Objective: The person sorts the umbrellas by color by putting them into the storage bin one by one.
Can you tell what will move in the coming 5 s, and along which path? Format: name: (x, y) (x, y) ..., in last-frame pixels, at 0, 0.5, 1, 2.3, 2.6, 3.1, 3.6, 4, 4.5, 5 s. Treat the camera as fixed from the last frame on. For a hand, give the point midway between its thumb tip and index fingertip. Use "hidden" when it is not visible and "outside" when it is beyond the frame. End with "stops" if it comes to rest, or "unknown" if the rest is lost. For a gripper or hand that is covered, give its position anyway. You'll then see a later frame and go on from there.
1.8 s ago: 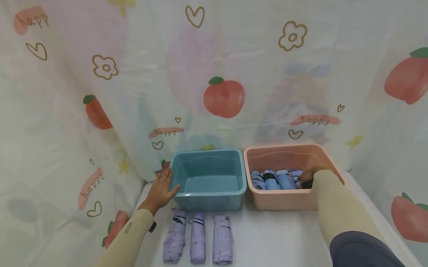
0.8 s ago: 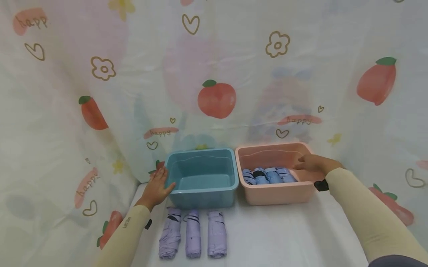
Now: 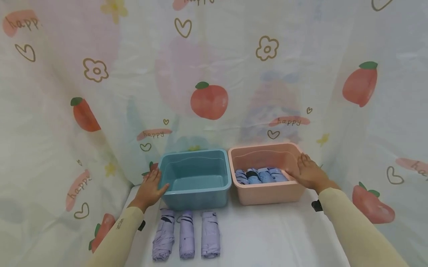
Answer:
purple folded umbrella: (164, 235) (164, 235) (164, 235) (162, 236) (154, 233) (162, 192) (182, 169) (191, 171) (200, 179) (204, 183)
left hand: (172, 178) (165, 177) (161, 208) (170, 230) (163, 228) (172, 191) (192, 166) (203, 167) (210, 176) (210, 183)

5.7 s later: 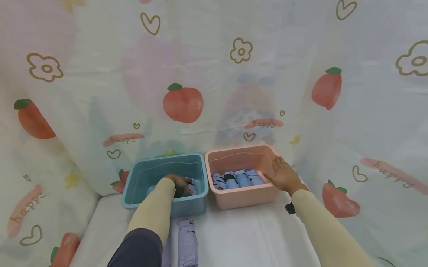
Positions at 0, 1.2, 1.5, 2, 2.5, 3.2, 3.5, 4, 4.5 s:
purple folded umbrella: (166, 251) (166, 251) (166, 251) (166, 251) (166, 251) (166, 246) (161, 249) (147, 225) (157, 172)
left hand: (201, 185) (181, 176) (172, 182) (158, 206) (164, 237) (176, 235) (172, 241) (156, 223) (167, 173)

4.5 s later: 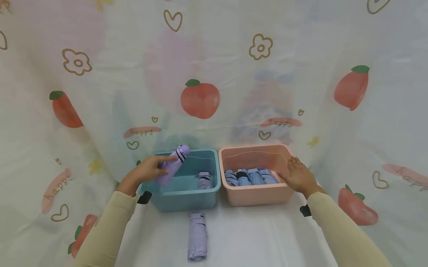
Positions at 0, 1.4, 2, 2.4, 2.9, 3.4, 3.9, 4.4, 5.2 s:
purple folded umbrella: (172, 165) (187, 183) (194, 182) stops
purple folded umbrella: (197, 237) (197, 237) (197, 237) (197, 237) (197, 237) (197, 237) (198, 236) (197, 237) (166, 194)
left hand: (181, 167) (194, 185) (205, 184) (200, 172) (198, 185) (199, 223) (208, 232) (207, 236) (179, 198)

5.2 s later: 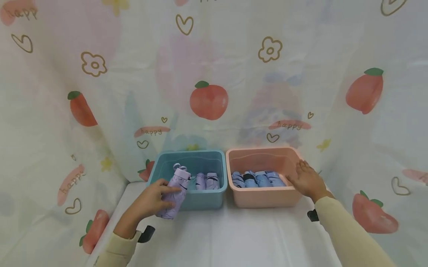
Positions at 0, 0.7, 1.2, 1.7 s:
purple folded umbrella: (174, 193) (177, 173) (183, 181) (185, 183)
left hand: (186, 198) (189, 174) (193, 182) (194, 185)

